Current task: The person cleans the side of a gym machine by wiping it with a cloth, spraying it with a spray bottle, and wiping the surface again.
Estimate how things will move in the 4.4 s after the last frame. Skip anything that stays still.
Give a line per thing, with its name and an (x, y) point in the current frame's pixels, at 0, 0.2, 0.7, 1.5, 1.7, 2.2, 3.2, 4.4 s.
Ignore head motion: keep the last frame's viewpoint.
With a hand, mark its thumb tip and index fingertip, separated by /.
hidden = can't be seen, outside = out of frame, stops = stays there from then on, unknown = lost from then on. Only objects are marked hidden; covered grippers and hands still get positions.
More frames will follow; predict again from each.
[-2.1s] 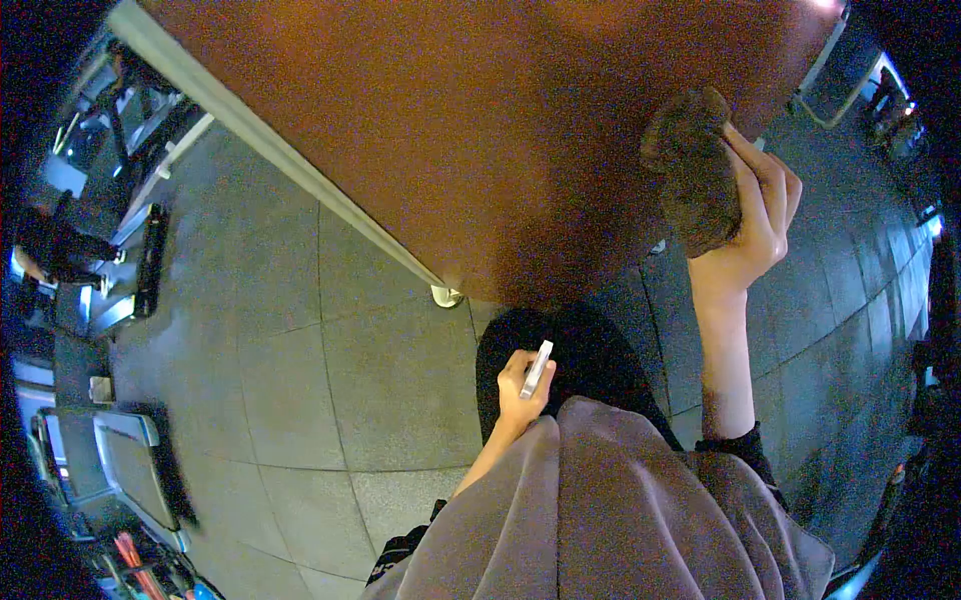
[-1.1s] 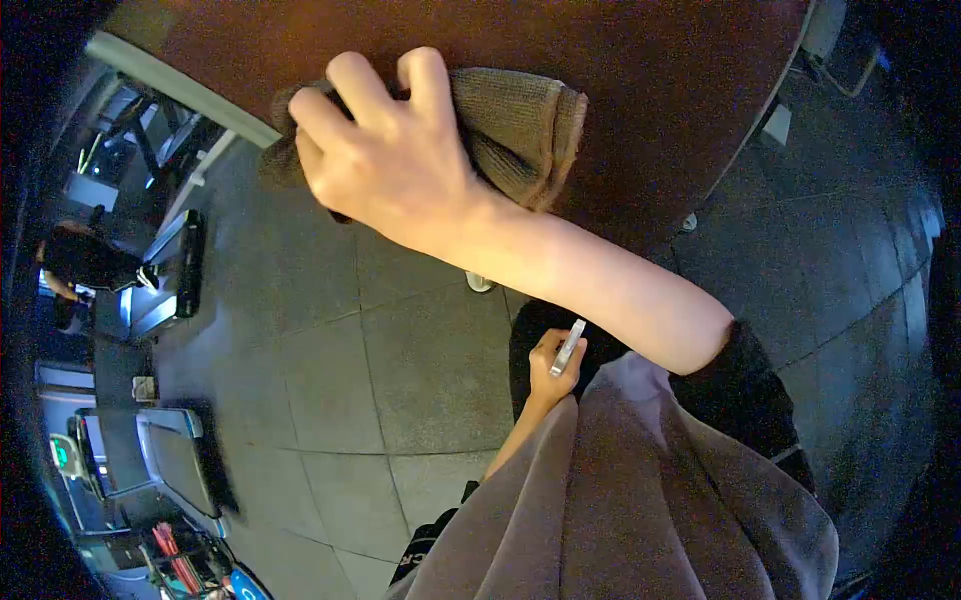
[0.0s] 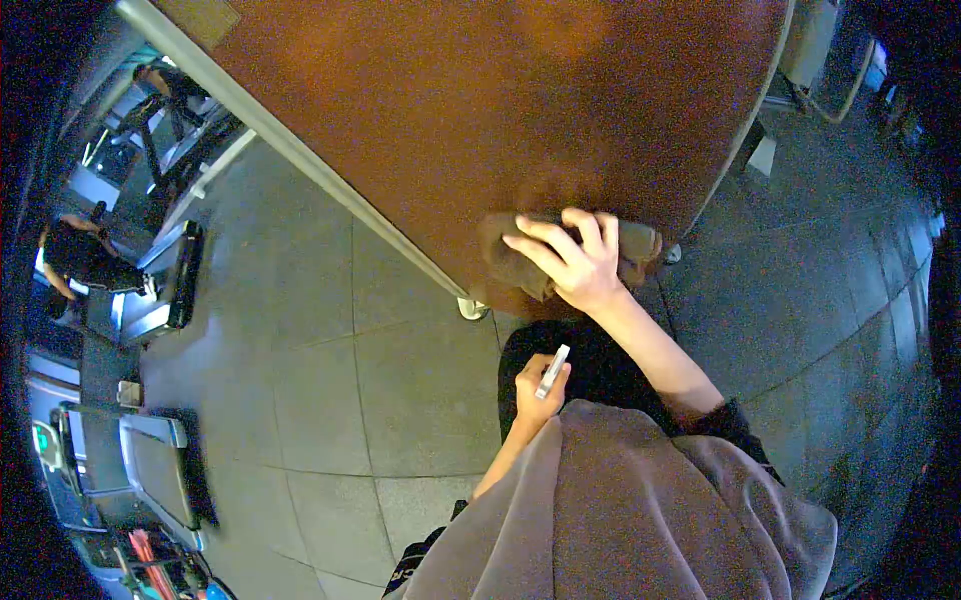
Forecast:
dark brown cleaning cloth: (550, 252) (469, 126) (593, 288) (703, 141) (650, 247) (755, 155) (785, 58) (775, 29)
clear spray bottle with white trigger: (551, 376) (552, 376) (543, 381) (546, 380) (565, 369) (712, 201) (570, 385) (577, 387)
left hand: (566, 364)/(558, 364) (565, 364)/(556, 364) (556, 371)/(549, 371) (560, 362)/(554, 366) (578, 349)/(568, 354) (727, 161)/(706, 171) (582, 365)/(571, 374) (593, 373)/(581, 381)
right hand: (537, 256)/(516, 238) (468, 106)/(433, 77) (563, 316)/(551, 307) (687, 136)/(717, 115) (649, 233)/(659, 228) (744, 143)/(752, 136) (767, 40)/(789, 37) (757, 15)/(782, 3)

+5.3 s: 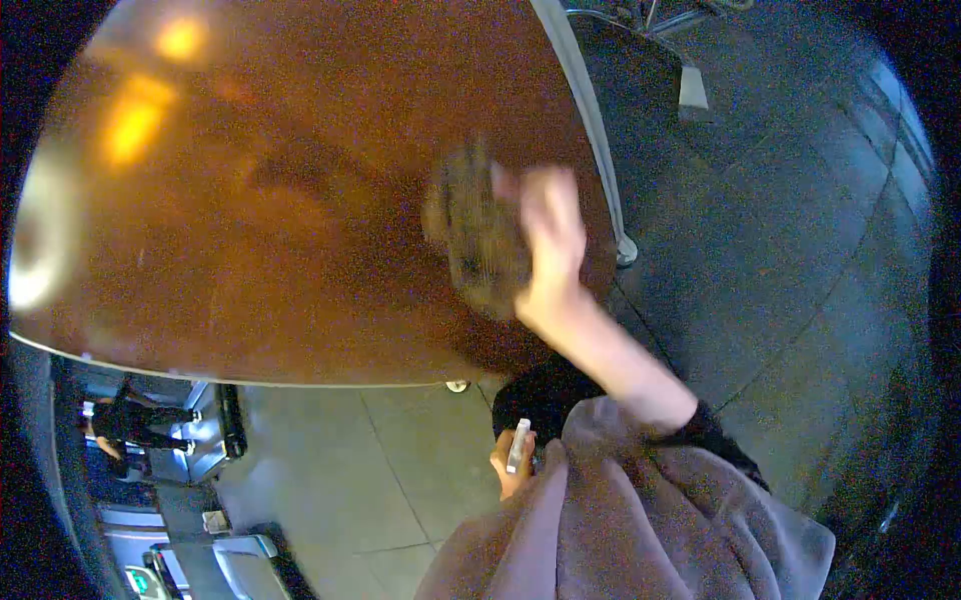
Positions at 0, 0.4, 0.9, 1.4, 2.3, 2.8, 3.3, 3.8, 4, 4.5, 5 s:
dark brown cleaning cloth: (483, 232) (479, 195) (596, 145) (473, 149) (372, 221) (440, 150) (431, 118) (376, 35) (416, 101) outside (474, 2)
clear spray bottle with white trigger: (520, 451) (531, 464) (532, 471) (523, 475) (524, 478) (524, 471) (528, 467) (537, 478) (535, 477) (539, 482) (536, 465)
left hand: (528, 435)/(527, 440) (550, 450)/(542, 452) (537, 455)/(537, 458) (535, 465)/(528, 464) (531, 464)/(530, 465) (532, 457)/(531, 462) (536, 452)/(534, 460) (547, 464)/(542, 470) (543, 462)/(542, 467) (547, 469)/(545, 474) (546, 451)/(541, 456)
right hand: (478, 239)/(497, 178) (472, 199)/(493, 136) (567, 123)/(596, 104) outside (422, 222)/(397, 155) unknown

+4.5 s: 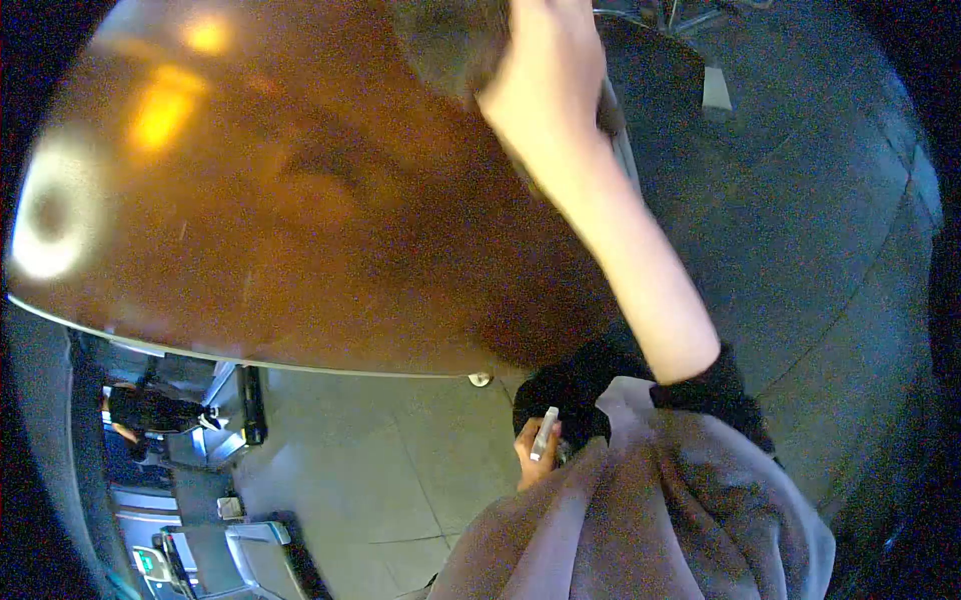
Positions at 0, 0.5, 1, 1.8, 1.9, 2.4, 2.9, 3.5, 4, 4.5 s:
dark brown cleaning cloth: (463, 45) (496, 63) (508, 84) (532, 100) (536, 212) (566, 92) (554, 250) (598, 237) (624, 236) (511, 349)
clear spray bottle with white trigger: (548, 438) (547, 424) (549, 419) (542, 411) (544, 409) (545, 412) (552, 441) (555, 455) (539, 457) (517, 468)
left hand: (555, 425)/(554, 431) (555, 410)/(551, 417) (556, 406)/(555, 412) (551, 397)/(549, 404) (551, 393)/(549, 400) (550, 396)/(549, 405) (557, 424)/(556, 432) (559, 440)/(557, 443) (544, 442)/(544, 445) (519, 454)/(523, 452)
right hand: (489, 33)/outside (508, 45)/outside (525, 83)/(529, 44) (537, 110)/(548, 65) (529, 212)/(549, 178) (553, 91)/(577, 59) (540, 242)/(567, 225) (601, 214)/(612, 200) (604, 220)/(623, 206) (500, 338)/(518, 333)

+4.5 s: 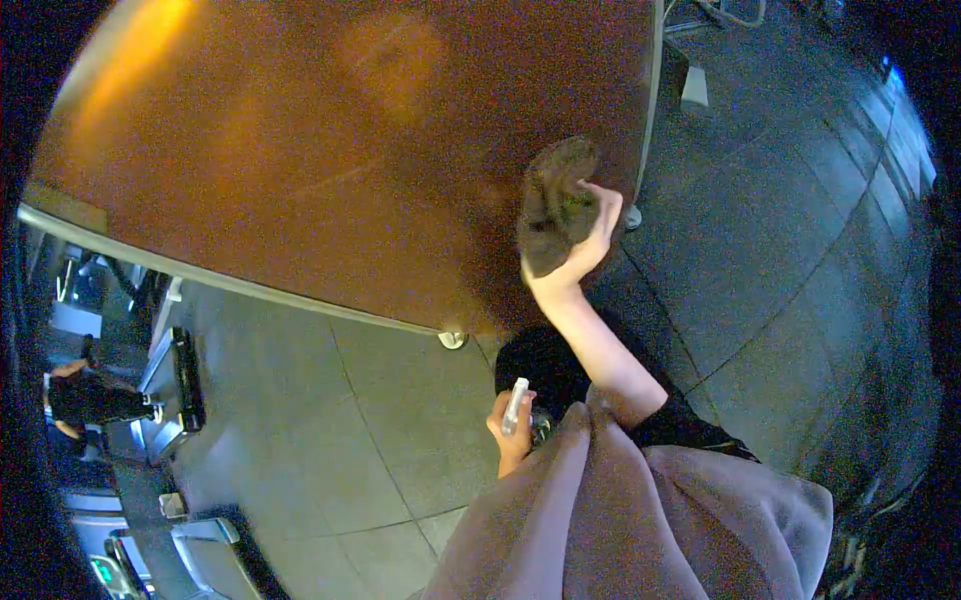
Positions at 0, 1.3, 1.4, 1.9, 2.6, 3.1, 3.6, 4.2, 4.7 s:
dark brown cleaning cloth: (559, 210) (465, 258) (435, 220) hidden (500, 290) (76, 101) (418, 295) (146, 135) (285, 262)
left hand: (525, 394)/(527, 394) (523, 406)/(523, 405) (523, 403)/(523, 402) (523, 395)/(520, 395) (547, 405)/(542, 407) (533, 398)/(527, 397) (536, 406)/(532, 407) stops
right hand: (543, 201)/(573, 184) (452, 269)/(449, 277) (426, 229)/(420, 232) unknown

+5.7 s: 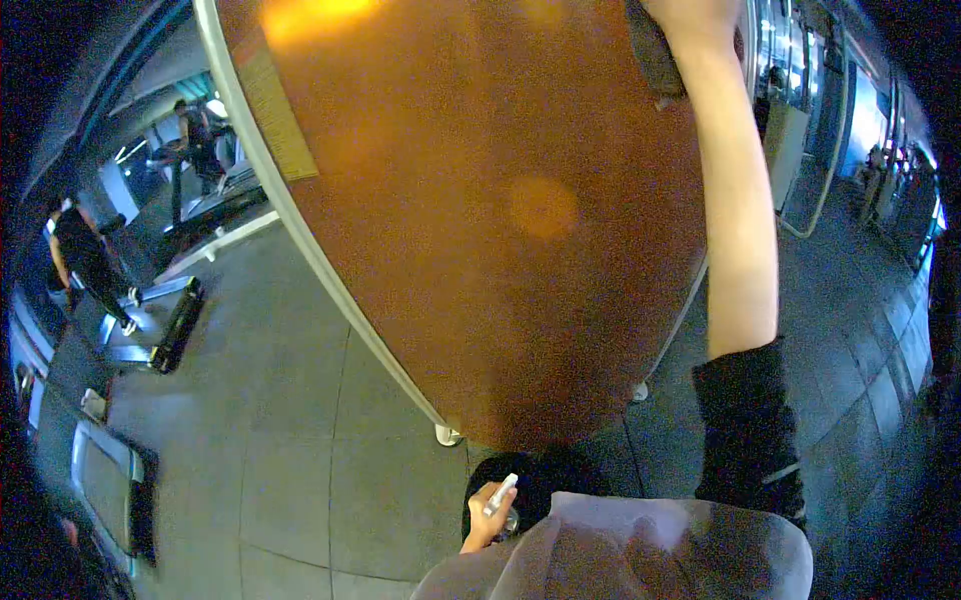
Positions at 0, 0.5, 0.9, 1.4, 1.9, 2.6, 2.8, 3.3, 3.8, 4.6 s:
dark brown cleaning cloth: (656, 45) (562, 391) (597, 223) (732, 112) (707, 197) (724, 221) (723, 264) (699, 267) (600, 422) (604, 432)
clear spray bottle with white trigger: (503, 505) (505, 505) (498, 507) (452, 420) (425, 260) (537, 234) (697, 203) (618, 195) (525, 316) (508, 342)
left hand: (513, 493)/(509, 492) (517, 491)/(512, 493) (511, 493)/(508, 493) (455, 382)/(453, 383) (417, 133)/(433, 160) (579, 112)/(549, 167) (732, 103)/(696, 160) (608, 55)/(597, 115) (434, 181)/(463, 188) (490, 284)/(491, 291)

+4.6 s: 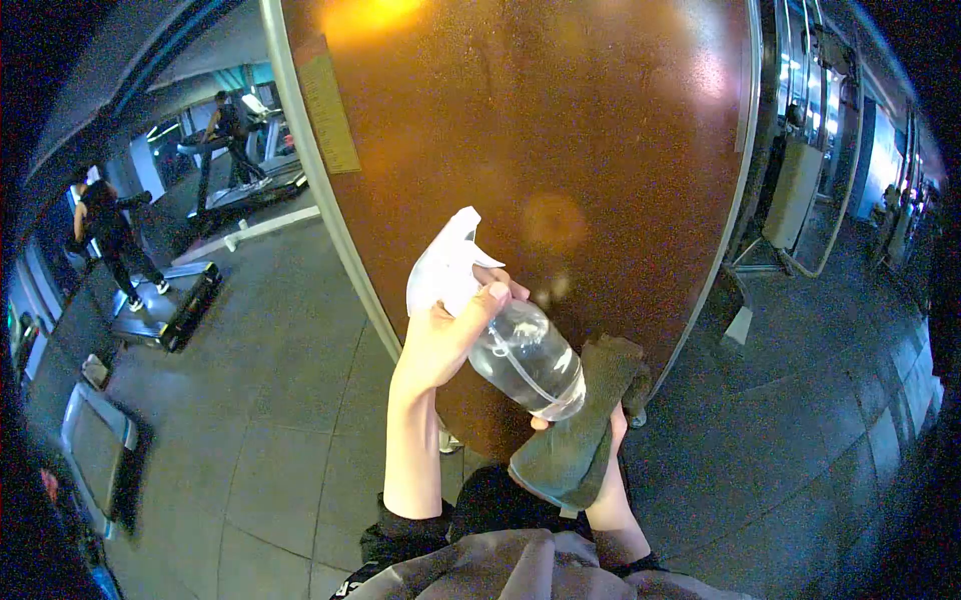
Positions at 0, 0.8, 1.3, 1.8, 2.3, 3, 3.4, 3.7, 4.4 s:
dark brown cleaning cloth: (586, 427) (740, 234) (498, 251) (636, 56) (658, 250) (575, 189) (523, 1) (484, 217) (450, 2)
clear spray bottle with white trigger: (508, 333) (478, 493) (490, 507) (488, 500) (498, 500) (496, 505) (489, 500) (502, 502) (491, 500)
left hand: (498, 286)/(498, 293) (486, 476)/(481, 464) (497, 492)/(495, 484) (497, 487)/(494, 480) (508, 489)/(505, 482) (508, 492)/(505, 486) (503, 486)/(498, 478) (518, 489)/(512, 483) (507, 487)/(502, 479)
right hand: (620, 383)/(568, 373) (738, 219)/(749, 213) (439, 264)/(423, 239) (634, 73)/(648, 24) (666, 240)/(668, 217) (573, 179)/(543, 156) outside (422, 240)/(405, 220) (347, 16)/(344, 8)

